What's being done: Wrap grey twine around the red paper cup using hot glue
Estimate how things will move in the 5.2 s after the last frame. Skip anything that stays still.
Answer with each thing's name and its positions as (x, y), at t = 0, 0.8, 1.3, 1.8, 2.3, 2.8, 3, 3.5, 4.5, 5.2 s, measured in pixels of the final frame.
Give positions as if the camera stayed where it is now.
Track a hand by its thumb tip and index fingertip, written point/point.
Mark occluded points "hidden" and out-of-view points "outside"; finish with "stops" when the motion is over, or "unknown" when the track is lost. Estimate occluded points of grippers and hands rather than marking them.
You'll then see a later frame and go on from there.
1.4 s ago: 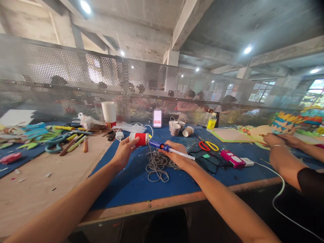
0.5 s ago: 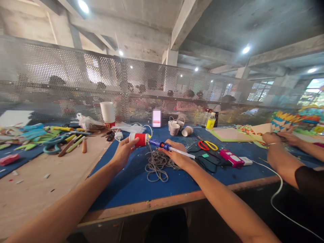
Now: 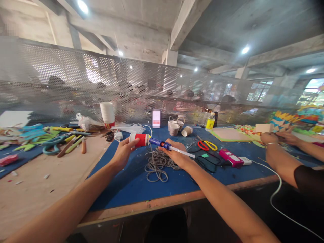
blue hot glue gun: (163, 144) (164, 143) (164, 143) (165, 142) (166, 140) (183, 143) (188, 146) (189, 149) stops
right hand: (160, 149)/(165, 148) (160, 147)/(165, 146) (161, 146)/(166, 146) (161, 146)/(166, 145) (163, 143)/(166, 142) (187, 148)/(186, 142) (193, 152)/(192, 145) (193, 153)/(193, 148) (147, 155)/(151, 148) (153, 141)/(154, 142)

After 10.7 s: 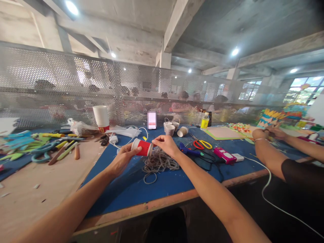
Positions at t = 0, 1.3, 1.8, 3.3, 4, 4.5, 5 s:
red paper cup: (142, 148) (141, 146) (139, 145) (139, 142) (143, 144) (137, 141) (139, 142)
blue hot glue gun: (186, 151) (186, 151) (186, 151) (178, 133) (165, 131) (162, 134) (161, 135)
left hand: (143, 148)/(146, 146) (138, 143)/(142, 142) (137, 141)/(140, 141) (139, 143)/(141, 143) (141, 145)/(145, 142) (137, 140)/(139, 140) (139, 143)/(141, 141)
right hand: (152, 141)/(153, 143) (152, 142)/(151, 141) (174, 139)/(173, 138) (176, 137)/(177, 136) (159, 136)/(158, 131) (157, 140)/(154, 138) (155, 143)/(153, 142)

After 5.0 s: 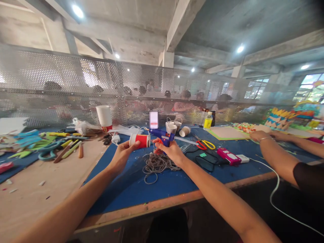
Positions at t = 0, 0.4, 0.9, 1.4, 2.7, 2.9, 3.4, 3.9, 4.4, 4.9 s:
red paper cup: (140, 141) (138, 140) (134, 138) stops
blue hot glue gun: (161, 135) (160, 137) (158, 140) stops
left hand: (140, 142)/(143, 141) (138, 140)/(141, 140) stops
right hand: (156, 143)/(154, 142) (154, 145)/(153, 144) (154, 147)/(155, 149) (154, 148)/(158, 151) (155, 148)/(158, 148) (155, 147)/(158, 147) (155, 147)/(158, 147) stops

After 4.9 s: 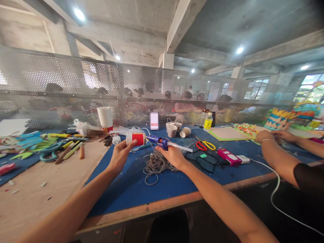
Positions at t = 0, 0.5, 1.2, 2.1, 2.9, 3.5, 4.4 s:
blue hot glue gun: (159, 142) (160, 142) (160, 141) (160, 142) (182, 137) (186, 148) (186, 149)
right hand: (156, 147)/(160, 145) (157, 147)/(160, 144) (157, 146)/(160, 144) (156, 148)/(160, 146) (185, 143)/(184, 136) (189, 152)/(188, 146) (151, 143)/(153, 144)

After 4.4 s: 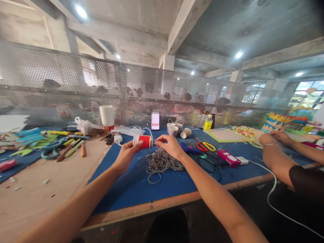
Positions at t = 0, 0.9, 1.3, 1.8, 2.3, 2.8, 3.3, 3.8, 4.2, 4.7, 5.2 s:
red paper cup: (143, 142) (147, 144) (147, 145) (147, 145) (148, 145) (148, 146) (148, 146) (148, 147) (148, 146) (148, 145) (146, 144)
left hand: (144, 142)/(147, 141) (148, 145)/(150, 145) (148, 146)/(151, 145) (148, 146)/(151, 144) (148, 146)/(152, 144) (148, 147)/(152, 144) (149, 148)/(152, 145) (149, 148)/(153, 146) (149, 147)/(153, 146) (146, 144)/(149, 145) (144, 142)/(146, 143)
right hand: (155, 142)/(156, 144) (156, 138)/(157, 141) (157, 138)/(157, 141) (157, 138)/(157, 141) (157, 139)/(157, 141) (157, 139)/(158, 141) (157, 139)/(158, 142) (158, 140)/(159, 142) (158, 140)/(159, 142) (184, 137)/(181, 135) (191, 150)/(189, 147)

